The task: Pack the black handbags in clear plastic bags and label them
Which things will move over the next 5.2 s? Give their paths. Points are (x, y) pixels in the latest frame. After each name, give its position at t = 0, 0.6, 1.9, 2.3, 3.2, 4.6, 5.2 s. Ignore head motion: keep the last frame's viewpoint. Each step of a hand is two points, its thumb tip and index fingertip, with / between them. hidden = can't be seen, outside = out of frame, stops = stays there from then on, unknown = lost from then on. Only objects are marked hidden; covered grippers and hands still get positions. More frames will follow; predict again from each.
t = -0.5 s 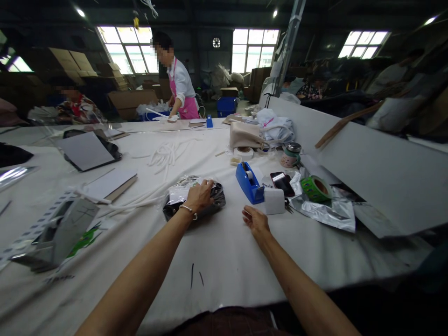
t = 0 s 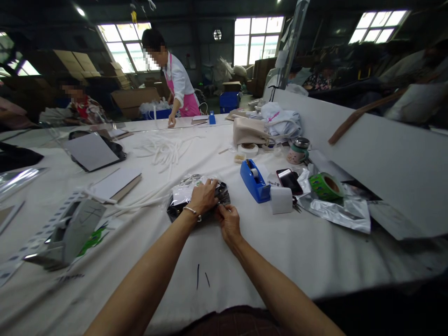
black handbag in clear plastic bag: (198, 199) (198, 200) (198, 199) (203, 193) (217, 213) stops
white barcode label sheet: (281, 200) (281, 200) (281, 200) (281, 200) (281, 200) (294, 246) (296, 250)
left hand: (215, 198)/(217, 185) (215, 198)/(216, 185) (161, 201)/(169, 192) (172, 221)/(185, 209) (197, 229)/(198, 212) (278, 233)/(287, 249) (301, 277)/(301, 266)
right hand: (220, 205)/(226, 208) (215, 205)/(221, 213) (231, 179)/(229, 186) (220, 153)/(211, 161) (248, 210)/(242, 204) (319, 249)/(314, 273) (311, 252)/(306, 253)

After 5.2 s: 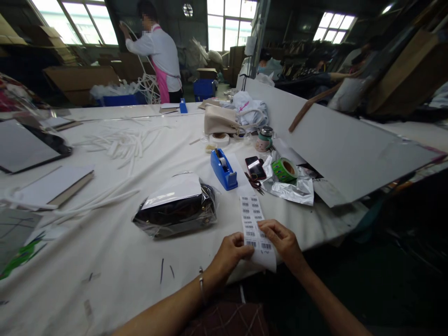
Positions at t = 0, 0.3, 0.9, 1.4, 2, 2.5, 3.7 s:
white barcode label sheet: (255, 229) (253, 221) (251, 215) (252, 219) (251, 219) (247, 236) (235, 216)
small barcode sticker: hidden hidden hidden hidden hidden (241, 247) (191, 192)
left hand: (255, 252)/(256, 242) (252, 242)/(250, 238) (251, 239)/(250, 233) (252, 240)/(250, 233) (249, 241)/(255, 238) (242, 249)/(247, 241) (191, 215)/(192, 201)
right hand: (265, 229)/(261, 230) (251, 239)/(250, 226) (251, 239)/(252, 238) (252, 238)/(254, 238) (259, 245)/(252, 246) (248, 245)/(247, 248) (187, 192)/(191, 186)

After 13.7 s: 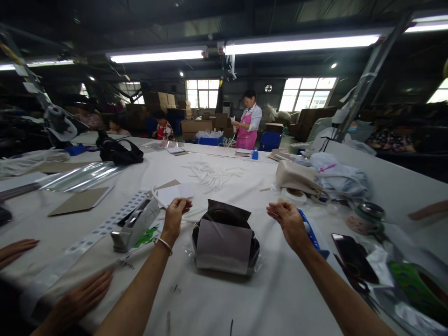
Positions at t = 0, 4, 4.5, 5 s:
black handbag in clear plastic bag: (225, 241) (236, 304) (222, 301) (225, 277)
right hand: (277, 204)/(278, 203) (261, 289)/(234, 278) (228, 266)/(214, 260) (223, 250)/(220, 252)

